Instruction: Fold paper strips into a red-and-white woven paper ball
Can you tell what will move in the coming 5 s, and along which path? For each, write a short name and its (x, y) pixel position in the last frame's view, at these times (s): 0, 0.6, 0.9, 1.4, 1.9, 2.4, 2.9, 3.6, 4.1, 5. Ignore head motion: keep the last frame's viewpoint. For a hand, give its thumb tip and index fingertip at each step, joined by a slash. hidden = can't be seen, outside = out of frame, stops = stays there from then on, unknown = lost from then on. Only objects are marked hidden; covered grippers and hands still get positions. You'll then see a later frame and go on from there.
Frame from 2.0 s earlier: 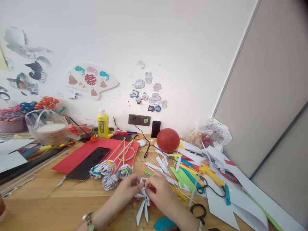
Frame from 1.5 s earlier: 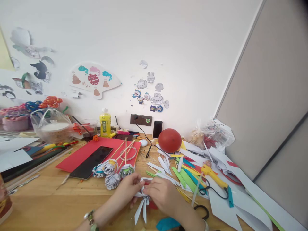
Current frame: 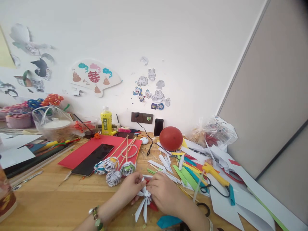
red-and-white woven paper ball: (145, 194) (143, 195) (143, 196) (142, 191) (143, 192) (143, 191) (145, 185) (147, 181) (147, 189) (148, 187)
left hand: (150, 179)/(142, 184) (148, 180)/(143, 185) (147, 182)/(144, 185) (146, 179)/(141, 182) (146, 177)/(140, 181) (145, 178)/(141, 184) (147, 174)/(144, 179) (148, 169)/(144, 172) (152, 180)/(152, 179) (149, 179)/(152, 178)
right hand: (152, 192)/(150, 197) (145, 201)/(143, 198) (148, 196)/(146, 198) (148, 194)/(144, 195) (146, 196)/(141, 193) (146, 196)/(139, 187) (146, 194)/(142, 180) (149, 185)/(148, 173) (152, 181)/(149, 175) (154, 180)/(150, 177)

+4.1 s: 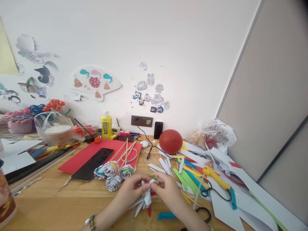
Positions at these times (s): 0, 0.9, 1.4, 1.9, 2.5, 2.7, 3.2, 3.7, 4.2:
red-and-white woven paper ball: (147, 194) (148, 191) (147, 191) (148, 192) (148, 202) (148, 203) (148, 206) (147, 203) (142, 196)
left hand: (152, 184)/(152, 183) (149, 184)/(152, 182) (149, 182)/(147, 183) (149, 183)/(147, 187) (147, 196)/(148, 194) (146, 199)/(147, 195) (145, 202)/(146, 201) (148, 189)/(150, 189) (150, 176)/(141, 187)
right hand: (152, 185)/(149, 179) (154, 184)/(150, 181) (153, 183)/(151, 182) (151, 185)/(152, 182) (146, 193)/(151, 190) (146, 196)/(150, 191) (149, 201)/(150, 198) (151, 196)/(146, 196) (148, 189)/(141, 194)

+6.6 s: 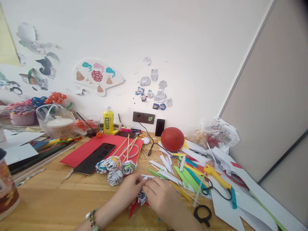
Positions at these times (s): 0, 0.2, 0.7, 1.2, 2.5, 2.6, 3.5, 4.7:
red-and-white woven paper ball: (142, 198) (142, 198) (142, 197) (142, 197) (150, 185) (151, 185) (152, 179) (149, 199)
left hand: (148, 179)/(142, 187) (148, 179)/(142, 187) (146, 179)/(142, 187) (148, 180)/(143, 188) (150, 178)/(156, 171) (149, 178)/(154, 172) (147, 180)/(151, 182) (152, 183)/(148, 187)
right hand: (146, 189)/(144, 191) (146, 190)/(147, 198) (144, 195)/(141, 192) (144, 198)/(141, 193) (156, 175)/(153, 179) (155, 176)/(152, 180) (156, 178)/(154, 181) (151, 189)/(154, 189)

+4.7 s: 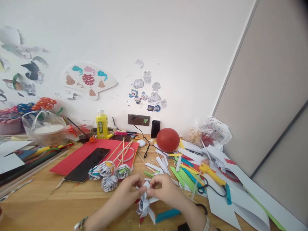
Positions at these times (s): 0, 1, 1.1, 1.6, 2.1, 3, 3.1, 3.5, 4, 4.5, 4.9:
red-and-white woven paper ball: (144, 203) (145, 204) (145, 205) (143, 209) (145, 200) (140, 197) (140, 197) (140, 200) (141, 204) (139, 200) (137, 195)
left hand: (147, 186)/(144, 191) (143, 193)/(142, 193) (142, 197)/(143, 194) (138, 201)/(141, 198) (148, 183)/(144, 190) (143, 175)/(139, 185) (143, 176)/(139, 185) (143, 178)/(139, 187) (145, 181)/(144, 190) (142, 177)/(139, 186) (143, 174)/(137, 183)
right hand: (147, 192)/(150, 192) (145, 197)/(148, 190) (144, 198)/(148, 192) (151, 197)/(145, 197) (149, 185)/(143, 188) (142, 197)/(139, 191) (141, 199)/(139, 194) (146, 193)/(142, 193) (146, 193)/(145, 196) (143, 191)/(139, 195) (136, 202)/(136, 191)

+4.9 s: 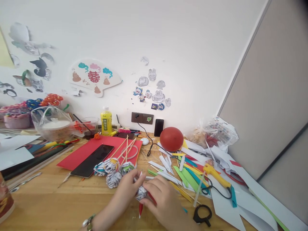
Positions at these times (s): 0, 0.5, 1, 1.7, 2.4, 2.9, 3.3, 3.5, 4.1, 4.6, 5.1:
red-and-white woven paper ball: (141, 193) (146, 190) (149, 189) (150, 190) (148, 193) (151, 187) (151, 190) (151, 189) (152, 189) (151, 193) (150, 200)
left hand: (147, 172)/(141, 181) (150, 177)/(150, 179) (149, 178)/(152, 178) (150, 180)/(152, 181) (150, 181)/(148, 182) (151, 181)/(151, 183) (151, 181)/(152, 183) (151, 182)/(151, 181) (150, 181)/(151, 182) (151, 182)/(149, 186) (153, 184)/(149, 186)
right hand: (141, 200)/(140, 188) (152, 182)/(150, 178) (152, 179)/(150, 176) (154, 182)/(152, 180) (150, 184)/(151, 181) (156, 181)/(155, 180) (154, 180)/(154, 180) (154, 179)/(154, 178) (153, 180)/(153, 180) (153, 184)/(155, 185) (153, 190)/(155, 186)

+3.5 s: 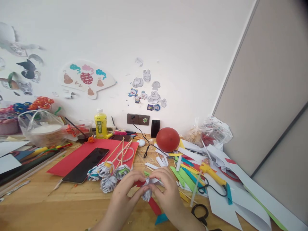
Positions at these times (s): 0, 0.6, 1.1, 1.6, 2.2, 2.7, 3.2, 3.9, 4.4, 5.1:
red-and-white woven paper ball: (147, 192) (148, 192) (146, 196) (146, 204) (145, 207) (145, 204) (144, 206) (144, 207) (142, 203) (139, 200)
left hand: (146, 185)/(146, 184) (145, 184)/(146, 185) (146, 185)/(145, 189) (149, 187)/(145, 189) (147, 197)/(143, 195) (145, 196)/(144, 192) (141, 197)/(142, 195) (145, 189)/(146, 192) (143, 186)/(144, 192) (139, 181)/(139, 188)
right hand: (150, 181)/(149, 181) (148, 183)/(148, 182) (148, 187)/(151, 188) (149, 193)/(150, 189) (146, 199)/(148, 192) (145, 195)/(150, 189) (146, 197)/(148, 194) (146, 197)/(148, 195) (146, 195)/(144, 191) (144, 193)/(141, 202)

